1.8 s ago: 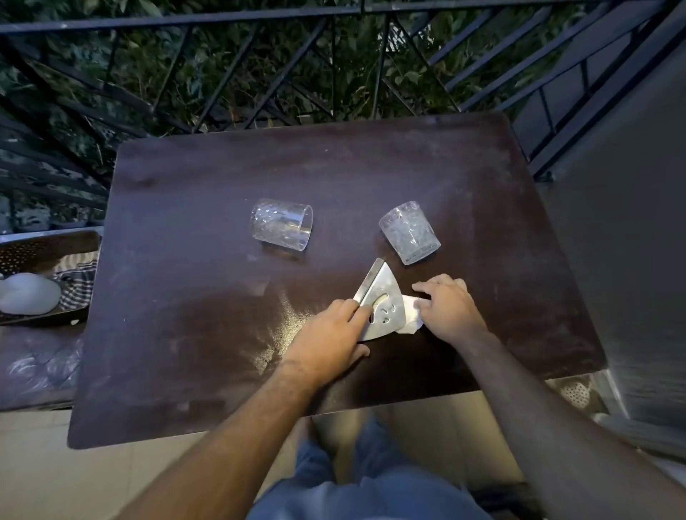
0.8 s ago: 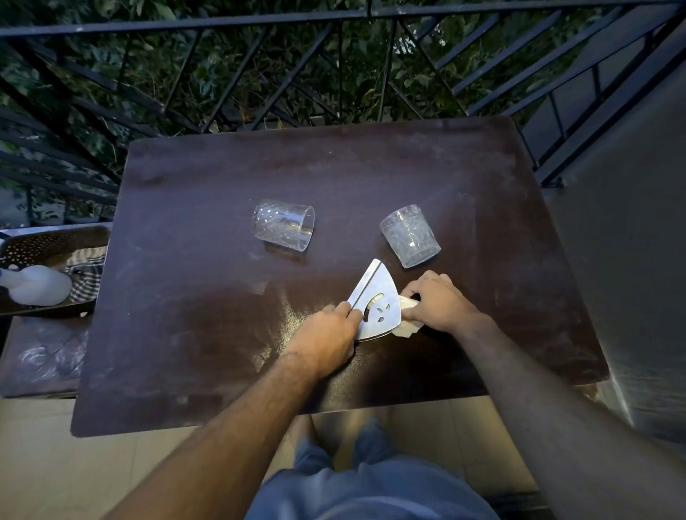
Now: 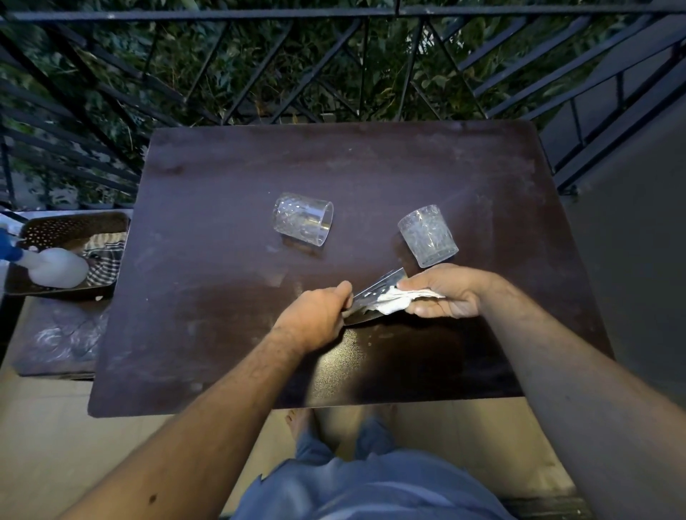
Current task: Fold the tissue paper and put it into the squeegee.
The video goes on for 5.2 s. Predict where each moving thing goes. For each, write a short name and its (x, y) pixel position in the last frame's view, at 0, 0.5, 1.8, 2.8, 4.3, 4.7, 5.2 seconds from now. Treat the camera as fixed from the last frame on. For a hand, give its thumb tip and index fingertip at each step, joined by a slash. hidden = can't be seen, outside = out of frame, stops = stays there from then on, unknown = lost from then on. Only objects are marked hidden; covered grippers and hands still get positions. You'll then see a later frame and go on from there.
triangular metal holder (squeegee): (371, 298) (364, 294) (380, 286) (377, 288) (46, 294) (41, 311) (72, 316)
white tissue paper: (401, 299) (386, 287) (375, 276) (374, 284) (37, 294) (33, 311) (66, 314)
left hand: (339, 312)/(342, 305) (349, 318)/(359, 279) (365, 286)/(366, 282) (369, 291)/(352, 288) (5, 312)/(16, 285) (3, 318)/(17, 300) (39, 323)/(51, 305)
right hand: (397, 290)/(396, 299) (393, 283)/(390, 289) (394, 269)/(380, 269) (408, 276)/(385, 266) (61, 300)/(52, 279) (51, 320)/(55, 297) (79, 319)/(83, 302)

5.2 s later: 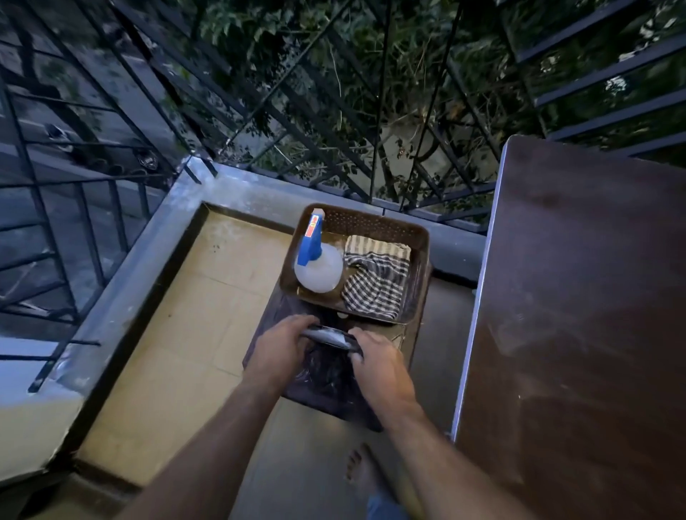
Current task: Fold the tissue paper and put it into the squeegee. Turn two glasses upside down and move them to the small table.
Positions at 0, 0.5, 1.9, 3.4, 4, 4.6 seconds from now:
left hand: (304, 340)/(315, 318) (304, 339)/(312, 321) outside outside outside outside
right hand: (354, 354)/(352, 328) (351, 348)/(350, 323) outside outside outside outside

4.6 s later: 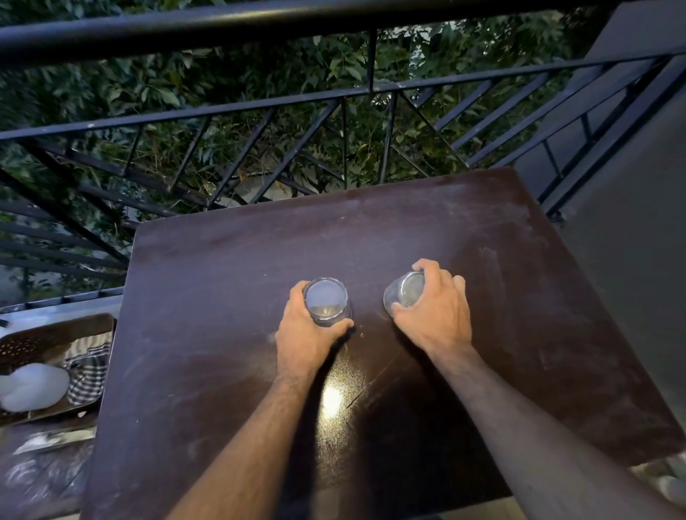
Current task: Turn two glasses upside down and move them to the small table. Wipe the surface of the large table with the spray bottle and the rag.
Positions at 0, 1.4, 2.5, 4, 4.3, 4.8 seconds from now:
clear drinking glass: (327, 301) (83, 364) outside outside stops
clear patterned drinking glass: (407, 294) (203, 320) (64, 463) stops
spray bottle with blue nozzle: (30, 388) (30, 388) (30, 388) (34, 379) (35, 377) (1, 397)
checkered rag: (88, 369) (88, 369) (88, 369) (100, 357) (89, 350) (50, 355)
left hand: (356, 322)/(313, 284) (122, 376)/(78, 344) outside (12, 381)/outside (4, 369)/outside outside
right hand: (397, 305)/(416, 269) (161, 341)/(201, 300) (26, 494)/(68, 441) (78, 401)/(92, 344) (80, 366)/(86, 341) (68, 317)/(38, 331)

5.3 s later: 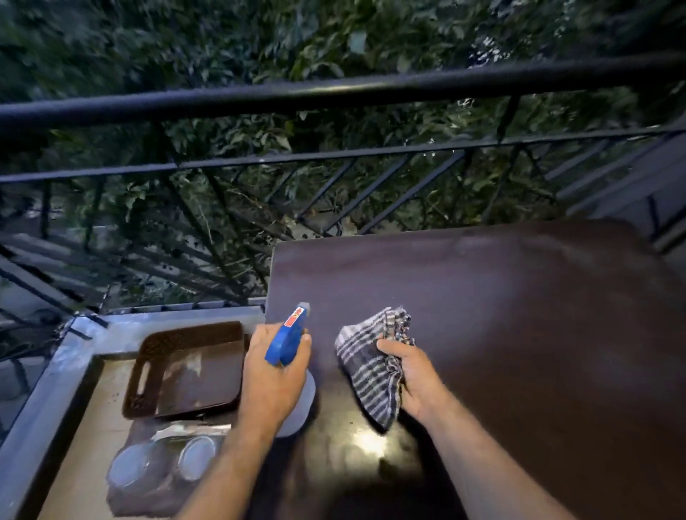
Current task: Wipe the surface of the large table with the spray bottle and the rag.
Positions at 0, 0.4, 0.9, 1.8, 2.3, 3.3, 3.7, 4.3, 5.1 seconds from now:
spray bottle with blue nozzle: (290, 375) (383, 364) (407, 364) (514, 290) (528, 284) (525, 282) (526, 282) (563, 293) (553, 297)
checkered rag: (373, 362) (451, 358) (476, 365) (602, 342) outside (561, 255) (604, 254) (614, 322) (639, 329)
left hand: (304, 336)/(296, 345) (405, 321)/(398, 324) (431, 327)/(427, 331) (583, 246)/(544, 254) (596, 239)/(553, 248) (577, 246)/(557, 247) (581, 245)/(555, 244) (641, 255)/(591, 262) (613, 251)/(570, 259)
right hand: (374, 352)/(366, 348) (465, 334)/(448, 338) (506, 345)/(488, 347) (618, 328)/(587, 325) (680, 266)/outside (540, 248)/(533, 229) (582, 241)/(588, 223) (579, 323)/(578, 286) (610, 321)/(613, 297)

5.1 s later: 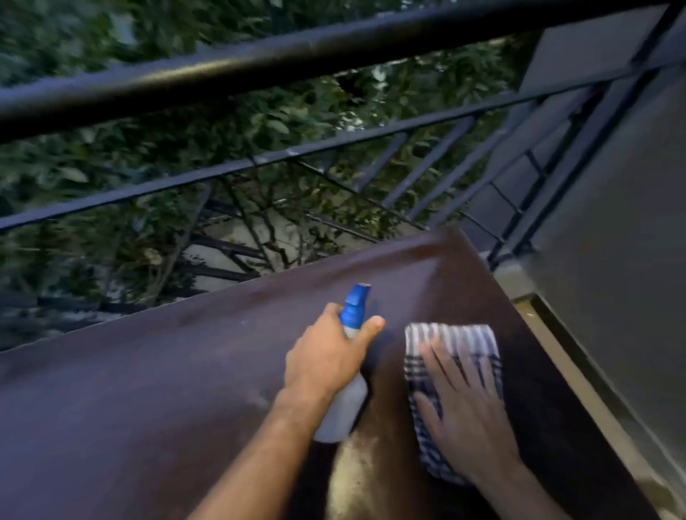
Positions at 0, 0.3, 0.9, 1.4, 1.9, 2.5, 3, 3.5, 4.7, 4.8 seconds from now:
spray bottle with blue nozzle: (344, 377) (244, 428) (116, 489) outside outside outside outside outside outside outside
checkered rag: (453, 397) (443, 395) (219, 377) (312, 334) (101, 462) (61, 491) (4, 416) outside (95, 456) (76, 512)
left hand: (382, 319)/(350, 326) (270, 351)/(250, 379) (143, 398)/(134, 422) (55, 439)/(57, 473) outside outside outside outside outside outside
right hand: (417, 397)/(427, 352) (402, 385)/(421, 356) (175, 394)/(181, 349) (281, 335)/(301, 297) (58, 501)/(50, 447) outside/(27, 463) outside outside (59, 477)/(71, 425) outside/(54, 481)

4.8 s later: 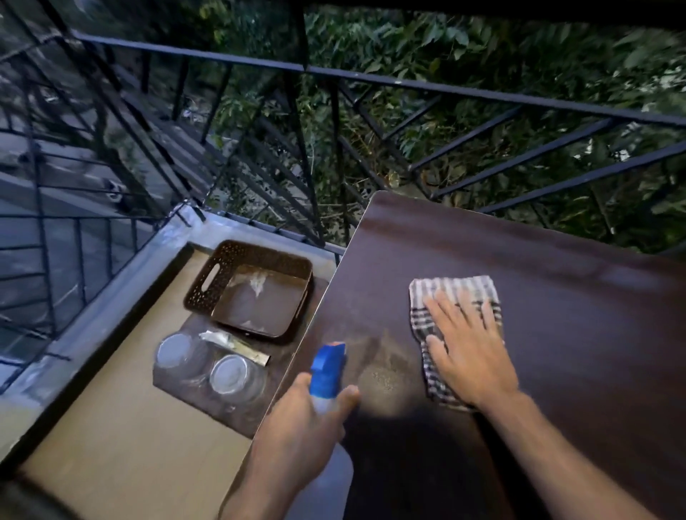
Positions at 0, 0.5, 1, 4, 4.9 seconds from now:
spray bottle with blue nozzle: (324, 450) (291, 516) outside outside outside
checkered rag: (457, 340) (405, 301) (321, 457) (561, 422) outside
left hand: (350, 384)/(331, 400) (306, 455)/(293, 457) (265, 501)/(264, 515) (620, 519)/outside outside
right hand: (433, 341)/(433, 305) (381, 298)/(383, 263) (302, 483)/(282, 430) (547, 408)/(556, 359) outside/(575, 515)

